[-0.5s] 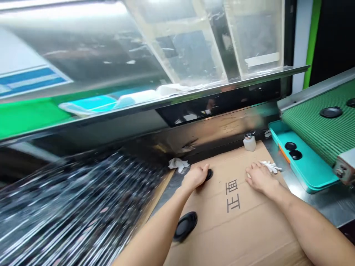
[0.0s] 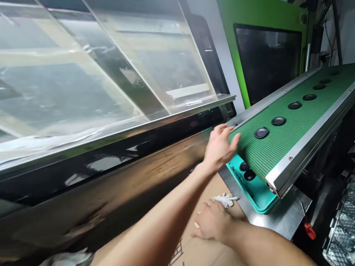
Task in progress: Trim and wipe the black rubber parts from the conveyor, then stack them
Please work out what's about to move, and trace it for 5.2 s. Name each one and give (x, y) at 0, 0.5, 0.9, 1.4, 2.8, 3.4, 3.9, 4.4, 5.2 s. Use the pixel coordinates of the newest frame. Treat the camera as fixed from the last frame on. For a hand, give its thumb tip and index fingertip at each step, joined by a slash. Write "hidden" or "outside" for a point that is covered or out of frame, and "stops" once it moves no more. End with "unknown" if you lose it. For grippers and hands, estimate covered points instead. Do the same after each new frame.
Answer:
black rubber disc: (129, 255) (122, 258) stops
black rubber disc: (243, 148) (211, 175) (178, 229) (177, 231) (179, 230) (185, 229) (185, 229) (182, 230) (188, 223)
cream half-round sponge: hidden (202, 223) (181, 222) (165, 230) (177, 237) (177, 230) (179, 222) (176, 228) (192, 206)
left hand: (239, 138)/(234, 134) (215, 161)/(208, 169) (171, 229)/(172, 224) (168, 226)/(174, 216) (167, 229)/(175, 218) (173, 225)/(180, 219) (173, 227)/(180, 215) stops

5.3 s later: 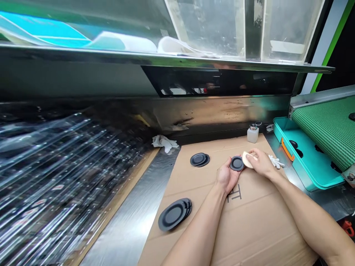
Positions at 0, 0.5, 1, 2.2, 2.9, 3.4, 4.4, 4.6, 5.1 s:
black rubber disc: (237, 163) (239, 163) (238, 163) (235, 162) (235, 163) (238, 167) (241, 173) stops
cream half-round sponge: (247, 160) (245, 171) (245, 154) (266, 166) stops
small white cloth: (276, 162) (276, 162) (276, 162) (234, 158) (256, 149) (245, 162) hidden hidden hidden
left hand: (231, 157)/(239, 152) (235, 156)/(241, 155) (232, 157)/(240, 155) (231, 156)/(240, 153) (228, 156)/(239, 156) (229, 156)/(244, 160) (242, 155)/(247, 177) (242, 155)/(247, 177) (238, 155)/(246, 172)
right hand: (248, 155)/(248, 154) (245, 164)/(244, 164) (247, 155)/(247, 154) (236, 164)/(233, 165) (256, 147)/(254, 147) (244, 162)/(241, 165) (246, 165)/(247, 170) (247, 166)/(249, 171) (249, 166)/(250, 171)

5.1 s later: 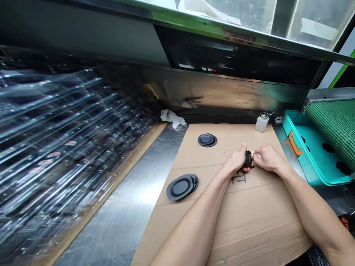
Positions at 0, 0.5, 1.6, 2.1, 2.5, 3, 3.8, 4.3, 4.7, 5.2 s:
black rubber disc: (248, 159) (248, 157) (244, 154) (247, 157) (243, 151) (244, 149) (245, 152) (243, 150) (241, 145) (241, 142)
cream half-round sponge: (286, 157) (286, 157) (286, 157) (286, 157) (286, 157) (286, 157) (286, 157) (286, 157) (286, 157) (265, 151)
small white cloth: hidden (256, 151) (255, 142) (255, 143) (256, 144) (245, 145) (251, 143) (245, 151) (261, 150) (278, 150)
left hand: (247, 143)/(253, 160) (246, 142)/(253, 156) (243, 141)/(252, 153) (245, 141)/(252, 156) (240, 139)/(252, 143) (239, 142)/(251, 141) (240, 145)/(249, 143) (237, 143)/(246, 142) (250, 146)/(235, 130) (251, 147)/(237, 131)
right hand: (255, 154)/(255, 160) (254, 151)/(254, 155) (253, 142)/(250, 143) (252, 153)/(252, 159) (252, 144)/(250, 142) (246, 151)/(240, 150) (251, 148)/(248, 149) (249, 152)/(246, 152) (270, 142)/(269, 143) (260, 156)/(257, 148)

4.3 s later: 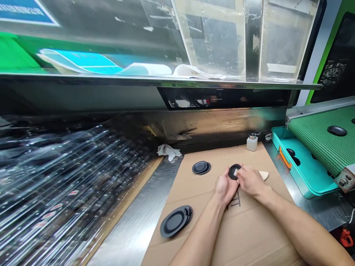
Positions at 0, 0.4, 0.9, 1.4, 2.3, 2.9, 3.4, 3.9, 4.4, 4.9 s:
black rubber disc: (235, 171) (231, 167) (230, 166) (233, 177) (183, 174) (191, 213) hidden hidden hidden hidden
stack of black rubber discs: (176, 222) (176, 222) (176, 222) (176, 222) (176, 222) (188, 217) hidden hidden hidden hidden
cream half-round sponge: (263, 175) (263, 175) (248, 171) (247, 171) (252, 170) (249, 171) (253, 171) stops
small white cloth: (236, 172) (252, 169) (269, 165) stops
orange-handled screwdriver: (346, 236) (346, 236) (346, 236) (346, 236) (346, 236) (346, 236) (346, 236) (351, 241) outside outside
left hand: (228, 166)/(237, 164) (240, 167)/(224, 155) (240, 169)/(225, 156) (241, 176)/(235, 171) (189, 183)/(191, 166) (196, 223)/(200, 202) unknown
right hand: (241, 173)/(238, 173) (260, 159)/(260, 160) (253, 175)/(249, 167) (248, 172)/(248, 167) (247, 174)/(247, 169) (247, 174)/(246, 168) outside/(342, 253) (353, 245)/(350, 241) outside outside

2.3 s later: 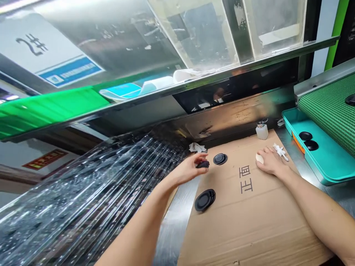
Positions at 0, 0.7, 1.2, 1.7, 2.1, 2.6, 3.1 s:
black rubber disc: (203, 165) (213, 195) hidden hidden hidden hidden hidden
stack of black rubber discs: (205, 200) (212, 198) hidden hidden hidden hidden hidden
left hand: (208, 172)/(209, 158) (217, 203)/(220, 187) unknown
right hand: (259, 162)/(259, 157) (259, 161)/(259, 156) outside outside outside outside outside

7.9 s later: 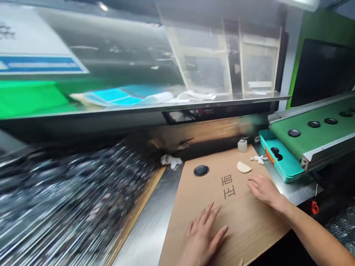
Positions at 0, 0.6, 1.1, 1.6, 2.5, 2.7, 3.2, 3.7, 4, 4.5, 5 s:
black rubber disc: (294, 133) (291, 133) (240, 152) (224, 168) (225, 168) (222, 169) (223, 170) (225, 171) stops
cream half-round sponge: (243, 168) hidden hidden (229, 164) (237, 162) (240, 166) (231, 171) (233, 173) (230, 164) stops
left hand: (221, 232)/(222, 208) (291, 136)/(285, 132) (242, 153)/(240, 156) (221, 164)/(229, 162) (221, 165)/(226, 162) (217, 166)/(223, 163) (220, 165)/(226, 162) (223, 166)/(228, 164) stops

